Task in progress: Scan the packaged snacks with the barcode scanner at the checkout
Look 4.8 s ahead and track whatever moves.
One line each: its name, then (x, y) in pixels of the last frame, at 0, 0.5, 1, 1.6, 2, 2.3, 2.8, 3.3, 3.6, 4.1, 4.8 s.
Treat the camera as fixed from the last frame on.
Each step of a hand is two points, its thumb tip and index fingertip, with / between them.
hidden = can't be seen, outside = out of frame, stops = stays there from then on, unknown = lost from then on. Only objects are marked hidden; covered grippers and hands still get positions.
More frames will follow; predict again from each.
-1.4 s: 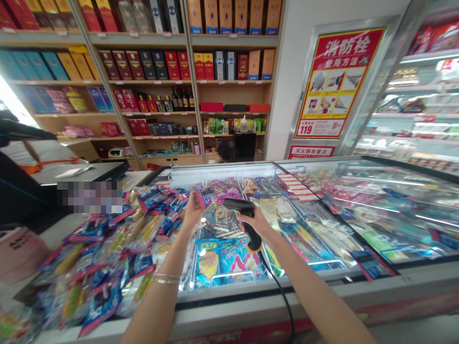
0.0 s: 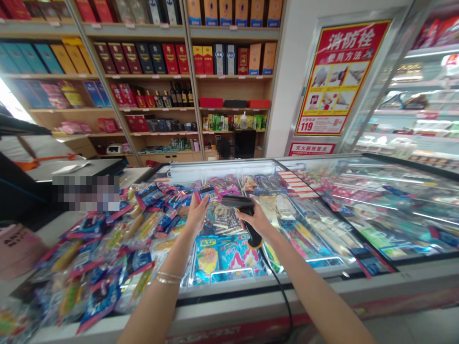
black corded barcode scanner: (244, 210) (245, 209) (237, 203) (193, 221) (191, 222) (201, 217) (333, 219) (410, 243) (405, 242) (413, 244) (268, 219)
blue and pink snack packet: (203, 194) (203, 193) (176, 181) (137, 194) (139, 195) (138, 192) hidden hidden hidden hidden hidden
blue and pink snack packet: (330, 200) (330, 200) (330, 200) hidden hidden hidden hidden (355, 200) (349, 202) (345, 200) (227, 202)
left hand: (208, 194)/(203, 186) (208, 194)/(203, 185) (180, 181)/(172, 170) (151, 197)/(147, 188) (153, 198)/(149, 189) (150, 195)/(148, 186) (263, 186)/(260, 179) (345, 206)/(346, 194) (340, 210)/(342, 201) (332, 192)/(334, 192) (222, 188)/(226, 192)
right hand: (235, 213)/(243, 205) (235, 212)/(243, 206) (226, 204)/(231, 202) (183, 221)/(187, 220) (181, 225)/(186, 223) (190, 221)/(197, 217) (319, 216)/(321, 213) (390, 235)/(393, 237) (387, 237)/(389, 239) (391, 237)/(396, 239) (256, 222)/(264, 212)

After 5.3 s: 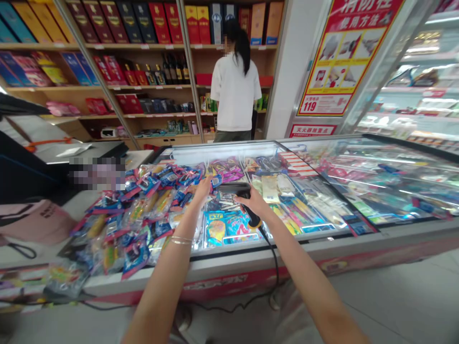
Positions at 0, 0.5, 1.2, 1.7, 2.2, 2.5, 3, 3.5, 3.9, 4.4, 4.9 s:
black corded barcode scanner: (242, 195) (243, 194) (245, 192) (248, 191) (242, 194) (216, 195) (205, 202) (281, 189) (396, 200) (393, 208) (390, 209)
blue and pink snack packet: (212, 185) (216, 184) (216, 184) (216, 182) (171, 176) (133, 171) (140, 180) hidden hidden hidden hidden
blue and pink snack packet: (357, 226) (357, 226) (357, 226) (357, 226) (357, 226) (357, 226) (357, 226) (357, 226) (357, 226) (354, 216) (351, 206)
right hand: (233, 197)/(241, 189) (234, 197)/(242, 189) (236, 195)/(245, 188) (239, 194)/(247, 187) (232, 196)/(237, 191) (206, 199)/(211, 195) (196, 206)/(201, 203) (270, 191)/(273, 188) (375, 197)/(378, 198) (378, 203)/(383, 206) (376, 206)/(383, 208)

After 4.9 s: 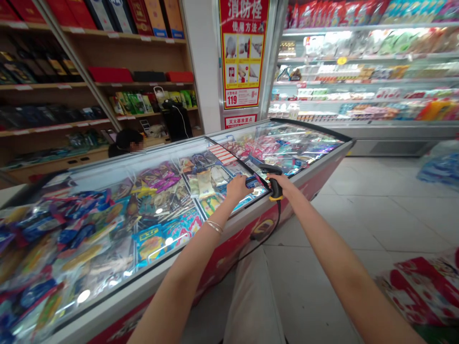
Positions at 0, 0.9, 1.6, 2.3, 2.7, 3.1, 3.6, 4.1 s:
black corded barcode scanner: (273, 176) (149, 185) (151, 191) (139, 195) (127, 208) (132, 206) (134, 207) (147, 196)
blue and pink snack packet: (252, 182) (106, 190) (107, 195) (57, 204) (57, 207) (52, 207) (56, 205) (69, 202)
left hand: (252, 189)/(247, 180) (114, 194)/(101, 185) (115, 198)/(103, 190) (69, 202)/(53, 198) (61, 208)/(51, 204) (60, 206)/(50, 204) (66, 205)/(53, 204) (80, 199)/(71, 192)
right hand: (266, 176)/(269, 176) (149, 193)/(153, 180) (149, 201)/(152, 185) (129, 203)/(137, 196) (114, 215)/(122, 210) (122, 211)/(128, 210) (120, 212)/(127, 211) (137, 200)/(143, 198)

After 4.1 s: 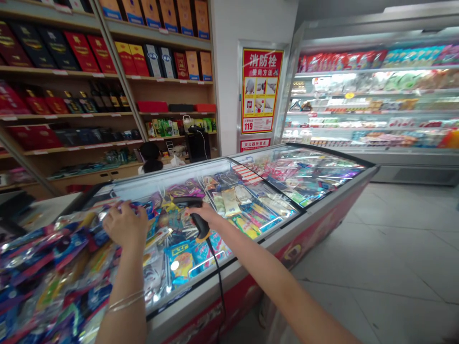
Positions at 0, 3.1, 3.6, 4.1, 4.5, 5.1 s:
black corded barcode scanner: (194, 207) hidden hidden (340, 246) (297, 230) (229, 195)
clear and yellow snack packet: hidden hidden (304, 172) (230, 179) (244, 185) (178, 198)
blue and pink snack packet: hidden (311, 172) (303, 180) (244, 189) (257, 200) (257, 200)
blue and pink snack packet: hidden (306, 165) (302, 171) (240, 177) (252, 187) (252, 187)
left hand: (142, 206)/(134, 200) (311, 177)/(311, 166) (310, 177)/(309, 169) (249, 184)/(244, 176) (262, 193)/(250, 177) (189, 198)/(178, 196)

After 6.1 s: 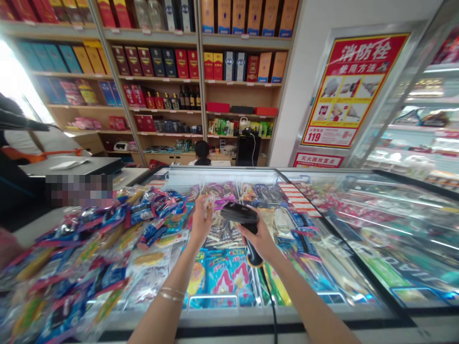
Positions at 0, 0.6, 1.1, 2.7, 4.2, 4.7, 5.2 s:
black corded barcode scanner: (244, 221) (232, 228) (219, 235) (361, 253) (235, 218) stops
clear and yellow snack packet: (208, 205) (182, 201) (158, 204) hidden hidden hidden hidden
blue and pink snack packet: (304, 245) (304, 245) (304, 245) (303, 240) (197, 202) stops
left hand: (212, 206)/(208, 197) (186, 200)/(174, 185) (176, 209)/(177, 198) (311, 253)/(306, 230) (202, 203)/(198, 195) stops
right hand: (238, 225)/(243, 210) (226, 228)/(228, 225) (212, 236)/(215, 234) (354, 248)/(353, 253) (226, 218)/(232, 215) (225, 222)/(231, 219) (225, 223)/(232, 219)

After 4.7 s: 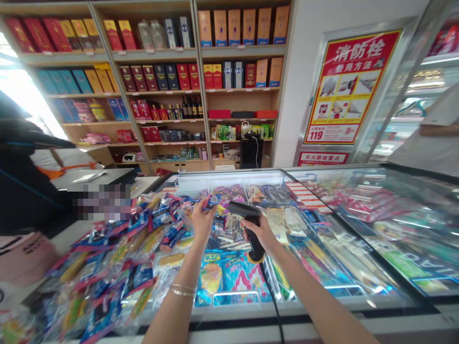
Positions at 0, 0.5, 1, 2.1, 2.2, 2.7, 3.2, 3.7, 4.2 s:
black corded barcode scanner: (248, 218) (249, 218) (251, 216) (231, 230) (230, 230) (267, 223) (371, 232) (375, 232) (378, 233)
blue and pink snack packet: (209, 204) (212, 204) (203, 200) (163, 214) (163, 213) (162, 214) hidden hidden hidden
left hand: (216, 205)/(209, 199) (217, 205)/(211, 199) (210, 201)/(204, 195) (176, 220)/(175, 209) (176, 220)/(175, 209) (182, 215)/(179, 202) (297, 215)/(295, 200) (314, 216)/(306, 202) (313, 223)/(307, 206)
right hand: (242, 220)/(246, 217) (242, 220)/(247, 217) (245, 217)/(248, 214) (225, 229)/(227, 229) (225, 229)/(227, 229) (260, 222)/(261, 222) (363, 226)/(362, 228) (369, 230)/(367, 232) (370, 230)/(368, 232)

